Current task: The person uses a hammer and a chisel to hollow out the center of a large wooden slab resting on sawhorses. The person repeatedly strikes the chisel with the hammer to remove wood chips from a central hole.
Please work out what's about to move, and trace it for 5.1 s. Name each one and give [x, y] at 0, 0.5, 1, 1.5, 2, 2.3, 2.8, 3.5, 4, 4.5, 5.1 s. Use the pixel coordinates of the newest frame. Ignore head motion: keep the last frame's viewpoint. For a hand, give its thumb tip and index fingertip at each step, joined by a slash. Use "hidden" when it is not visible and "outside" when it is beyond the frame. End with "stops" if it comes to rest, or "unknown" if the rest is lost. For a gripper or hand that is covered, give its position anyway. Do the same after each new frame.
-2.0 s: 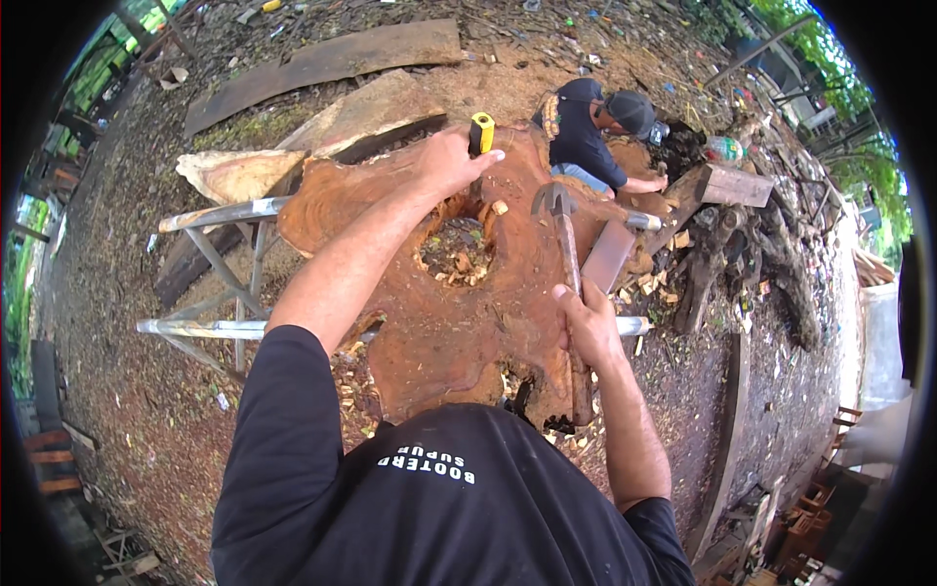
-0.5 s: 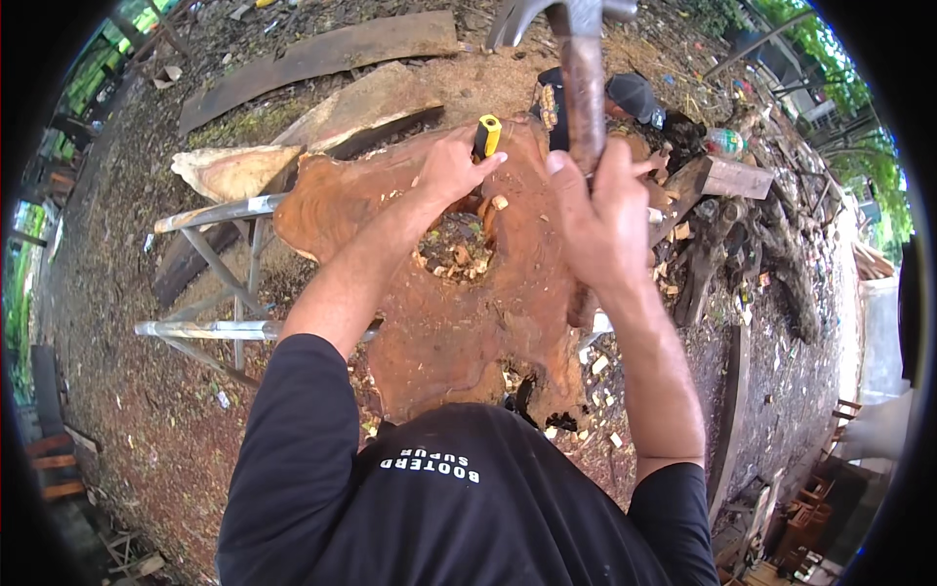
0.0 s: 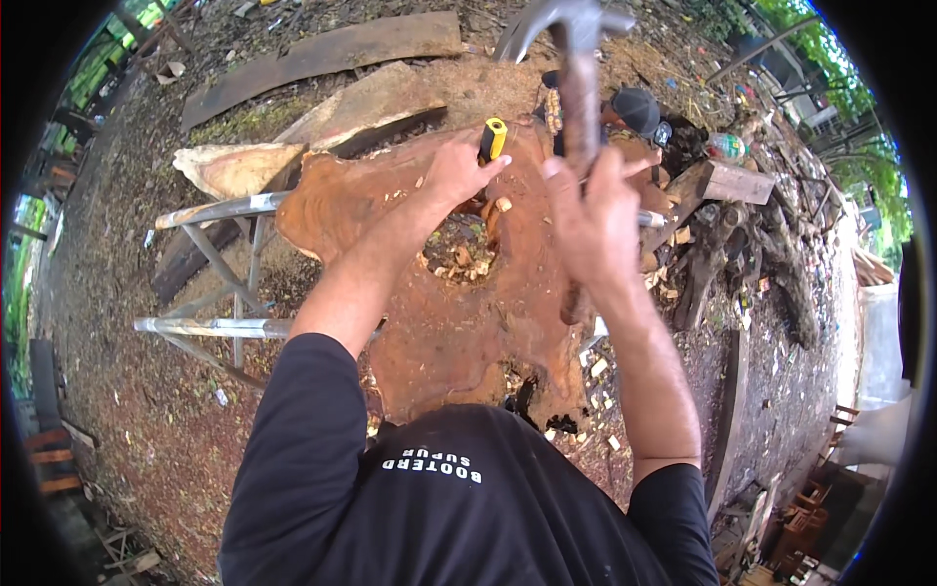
claw hammer with wooden handle: [580, 117] [568, 130] [554, 144] [529, 185] [532, 184] [523, 190] [561, 277] [546, 312] [562, 297] [530, 168] [528, 176]
chisel with yellow and black handle: [488, 158] [489, 159] [488, 164] [495, 167] [492, 167] [489, 175] [477, 250] [470, 144] [475, 142] [480, 141] [479, 172]
left hand: [509, 156]/[488, 134] [509, 155]/[487, 143] [508, 161]/[490, 142] [508, 168]/[488, 151] [505, 171]/[480, 160] [503, 176]/[479, 157] [486, 258]/[475, 245] [494, 143]/[465, 135] [496, 144]/[471, 135] [497, 146]/[476, 133] [493, 173]/[476, 155]
right hand: [542, 163]/[571, 174] [535, 169]/[564, 176] [532, 172]/[560, 179] [519, 204]/[550, 204] [523, 194]/[552, 198] [514, 201]/[541, 204] [547, 285]/[553, 301] [534, 322]/[548, 328] [549, 306]/[555, 313] [523, 188]/[552, 191] [517, 186]/[549, 183]

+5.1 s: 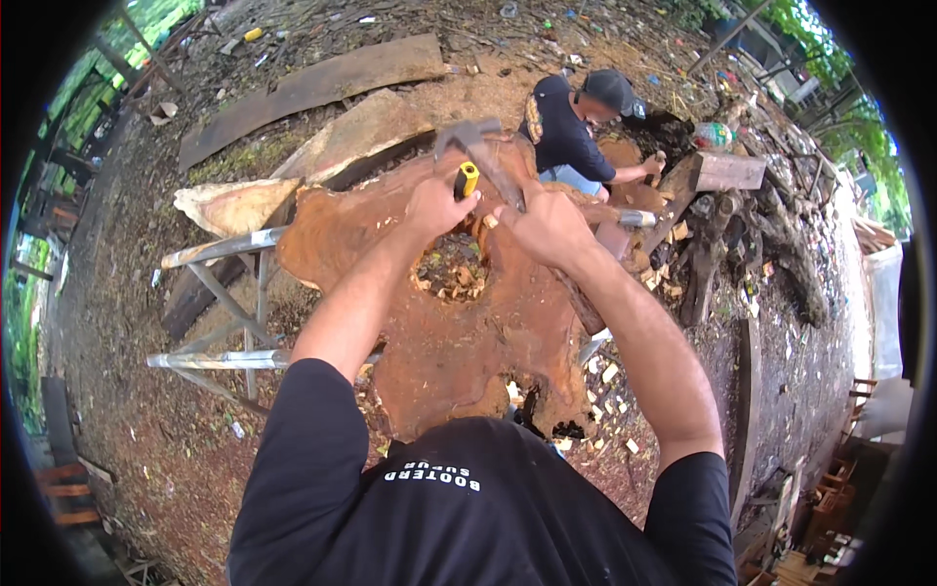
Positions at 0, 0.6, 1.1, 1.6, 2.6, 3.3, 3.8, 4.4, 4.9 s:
claw hammer with wooden handle: [508, 190] [554, 199] [548, 182] [508, 182] [495, 195] [500, 206] [507, 245] [560, 360] [562, 356]
chisel with yellow and black handle: [464, 190] [447, 191] [450, 199] [450, 198] [454, 196] [457, 202] [463, 234] [419, 236] [427, 263]
left hand: [477, 191]/[460, 174] [473, 187]/[447, 188] [474, 196]/[447, 192] [468, 198]/[450, 175] [470, 198]/[457, 178] [472, 203]/[457, 187] [475, 240]/[457, 229] [432, 237]/[418, 231] [436, 268]/[428, 252]
right hand: [498, 201]/[530, 195] [538, 218]/[555, 225] [526, 233]/[554, 230] [495, 230]/[530, 225] [483, 234]/[513, 230] [493, 229]/[521, 230] [502, 265]/[525, 268] [553, 385]/[567, 378] [554, 379]/[571, 370]

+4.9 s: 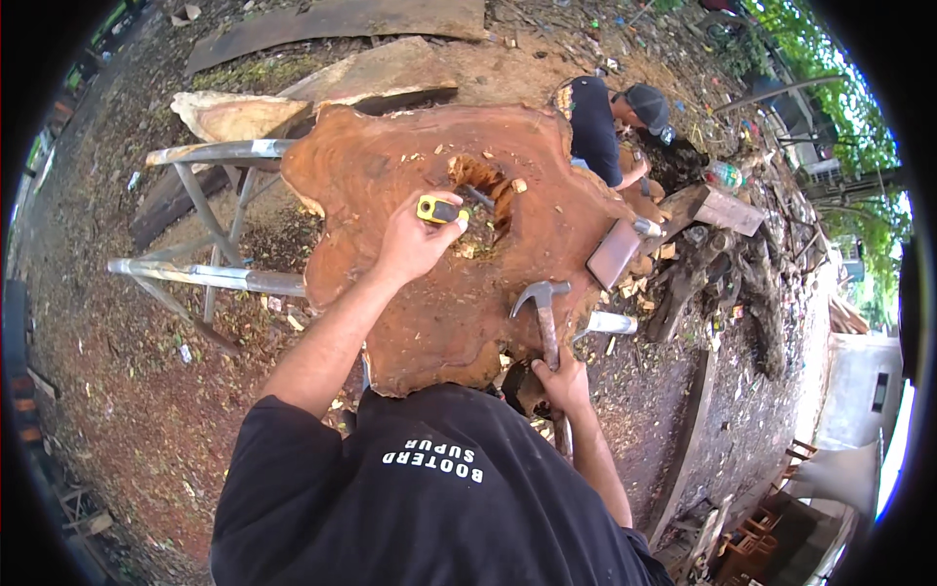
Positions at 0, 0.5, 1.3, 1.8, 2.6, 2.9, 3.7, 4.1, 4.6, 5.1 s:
claw hammer with wooden handle: [549, 337] [543, 337] [645, 307] [602, 271] [584, 256] [581, 262] [594, 251] [584, 251] [571, 258] [558, 275]
chisel with yellow and black handle: [451, 209] [491, 208] [539, 200] [531, 207] [527, 207] [528, 209] [524, 205] [521, 206] [521, 211] [487, 218]
left hand: [459, 217]/[454, 199] [497, 218]/[505, 194] [549, 214]/[553, 184] [546, 221]/[559, 195] [537, 225]/[545, 200] [543, 222]/[555, 196] [536, 218]/[550, 189] [534, 220]/[544, 193] [529, 224]/[537, 199] [490, 232]/[495, 214]
right hand: [537, 358]/[553, 353] [534, 355]/[551, 351] [606, 339]/[618, 337] [577, 306]/[592, 299] [566, 281]/[586, 280] [564, 285]/[585, 286] [563, 272]/[584, 271] [563, 272]/[584, 275] [556, 271]/[578, 271] [546, 286]/[567, 290]

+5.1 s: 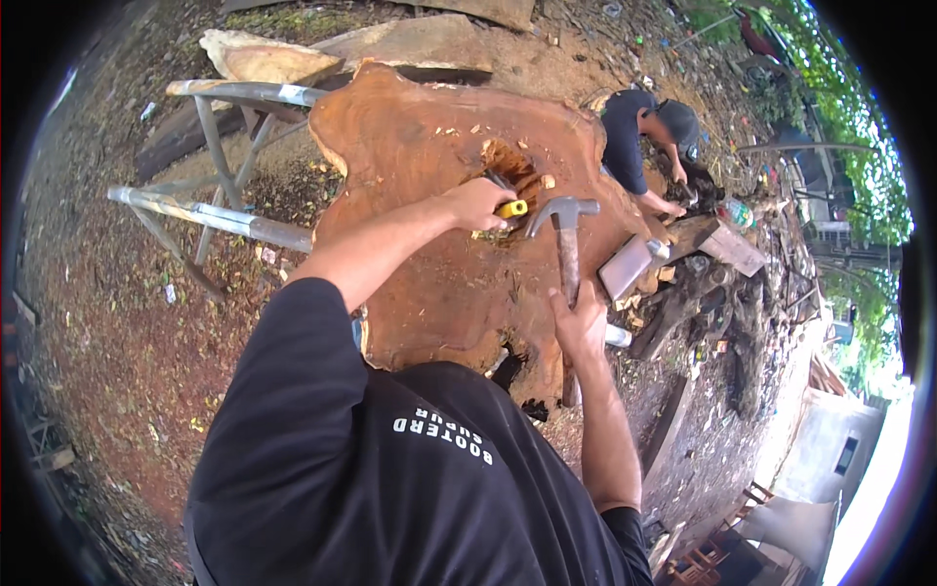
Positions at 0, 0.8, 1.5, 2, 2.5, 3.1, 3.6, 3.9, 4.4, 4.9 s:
claw hammer with wooden handle: [570, 275] [613, 301] [615, 303] [616, 304] [638, 294] [691, 208] [640, 239] [662, 242] [660, 246] [700, 209]
chisel with yellow and black handle: [508, 205] [573, 162] [581, 148] [572, 155] [576, 158] [566, 157] [522, 181] [557, 146] [567, 157] [569, 159]
left hand: [510, 219]/[517, 202] [589, 180]/[579, 149] [604, 163]/[588, 139] [586, 169]/[582, 149] [586, 171]/[581, 153] [580, 175]/[579, 151] [533, 194]/[530, 174] [573, 161]/[567, 141] [579, 172]/[574, 152] [580, 173]/[574, 159]
right hand: [556, 284]/[575, 292] [593, 305]/[591, 316] [594, 308]/[591, 319] [599, 309]/[594, 318] [621, 296]/[616, 303] [660, 223]/[664, 231] [623, 248]/[630, 260] [648, 247]/[647, 260] [646, 253]/[646, 271] [666, 229]/[669, 240]

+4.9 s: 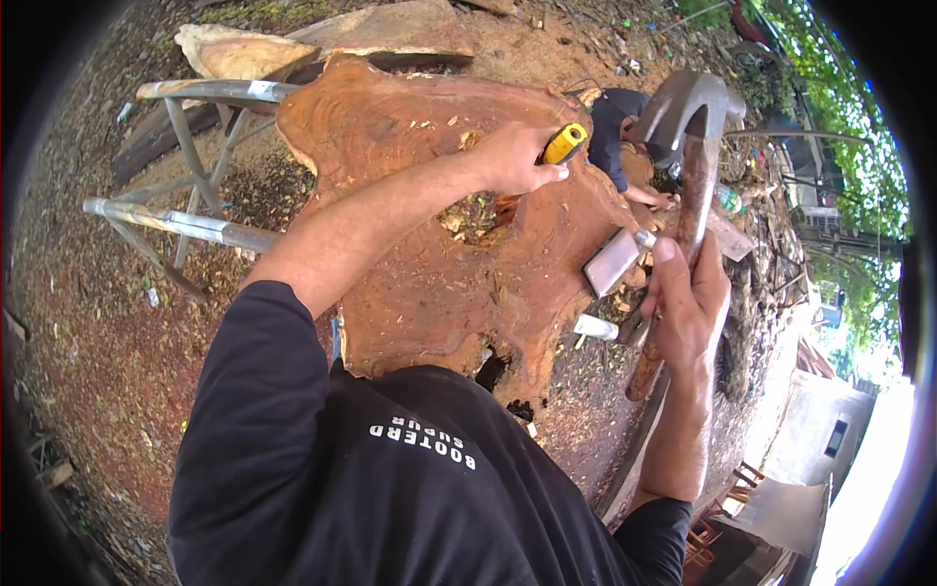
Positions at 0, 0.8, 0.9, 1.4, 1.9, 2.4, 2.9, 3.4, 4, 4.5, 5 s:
claw hammer with wooden handle: [693, 212] [557, 295] [546, 318] [561, 317] [563, 325] [563, 325] [563, 325] [563, 325] [563, 325] [563, 325] [523, 311]
chisel with yellow and black handle: [552, 154] [394, 66] [355, 65] [438, 300] [465, 317] [470, 318] [467, 323] [467, 323] [474, 325] [505, 322] [479, 87]
left hand: [564, 168]/[557, 153] [409, 52]/[412, 46] [370, 44]/[368, 36] [421, 292]/[465, 278] [419, 186]/[413, 140] [441, 123]/[423, 89] [502, 165]/[513, 145] [487, 180]/[494, 162] [523, 184]/[519, 166] [485, 300]/[516, 289] [505, 94]/[492, 77]
right hand: [655, 235]/[658, 245] [542, 315]/[553, 305] [532, 333]/[545, 320] [520, 327]/[512, 309] [481, 346]/[472, 326] [484, 348]/[470, 334] [480, 352]/[467, 339] [478, 352]/[467, 340] [486, 359]/[476, 344] [510, 341]/[534, 305] [512, 362]/[533, 345]

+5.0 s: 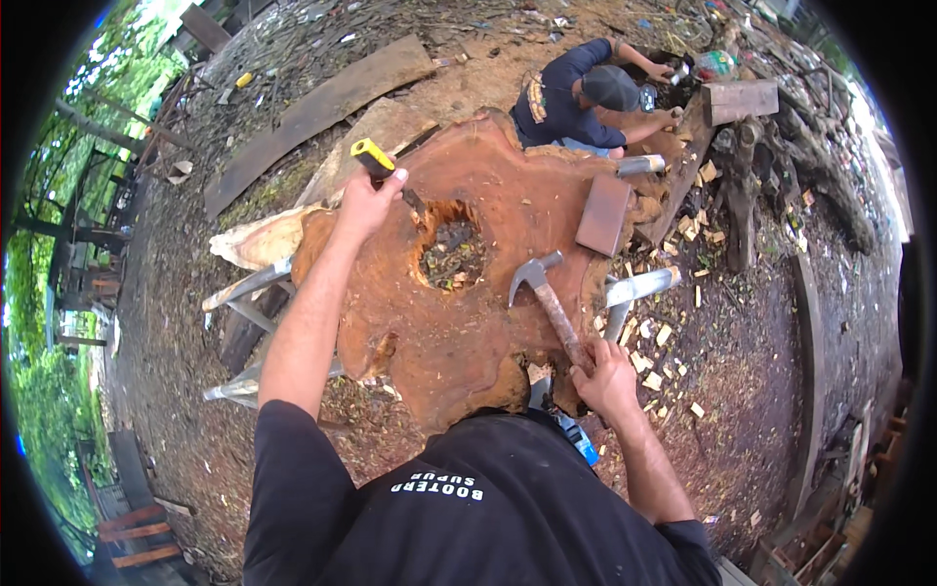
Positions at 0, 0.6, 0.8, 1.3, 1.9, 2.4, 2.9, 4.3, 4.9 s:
claw hammer with wooden handle: [556, 315] [558, 317] [558, 318] [565, 312] [525, 258] [518, 102] [476, 223] [442, 146] [448, 186]
chisel with yellow and black handle: [387, 176] [401, 177] [398, 186] [404, 184] [410, 178] [411, 184] [417, 222] [404, 176] [409, 182]
left hand: [403, 166]/[392, 160] [426, 178]/[399, 167] [426, 187]/[398, 178] [431, 183]/[403, 176] [429, 178]/[407, 162] [430, 187]/[411, 170] [437, 225]/[420, 214] [424, 175]/[408, 170] [429, 182]/[414, 175]
right hand: [579, 366]/[592, 339] [574, 368]/[590, 348] [574, 365]/[587, 345] [579, 358]/[592, 339] [537, 311]/[553, 300] [494, 193]/[529, 170] [487, 259]/[516, 247] [458, 187]/[486, 170] [462, 206]/[488, 190]

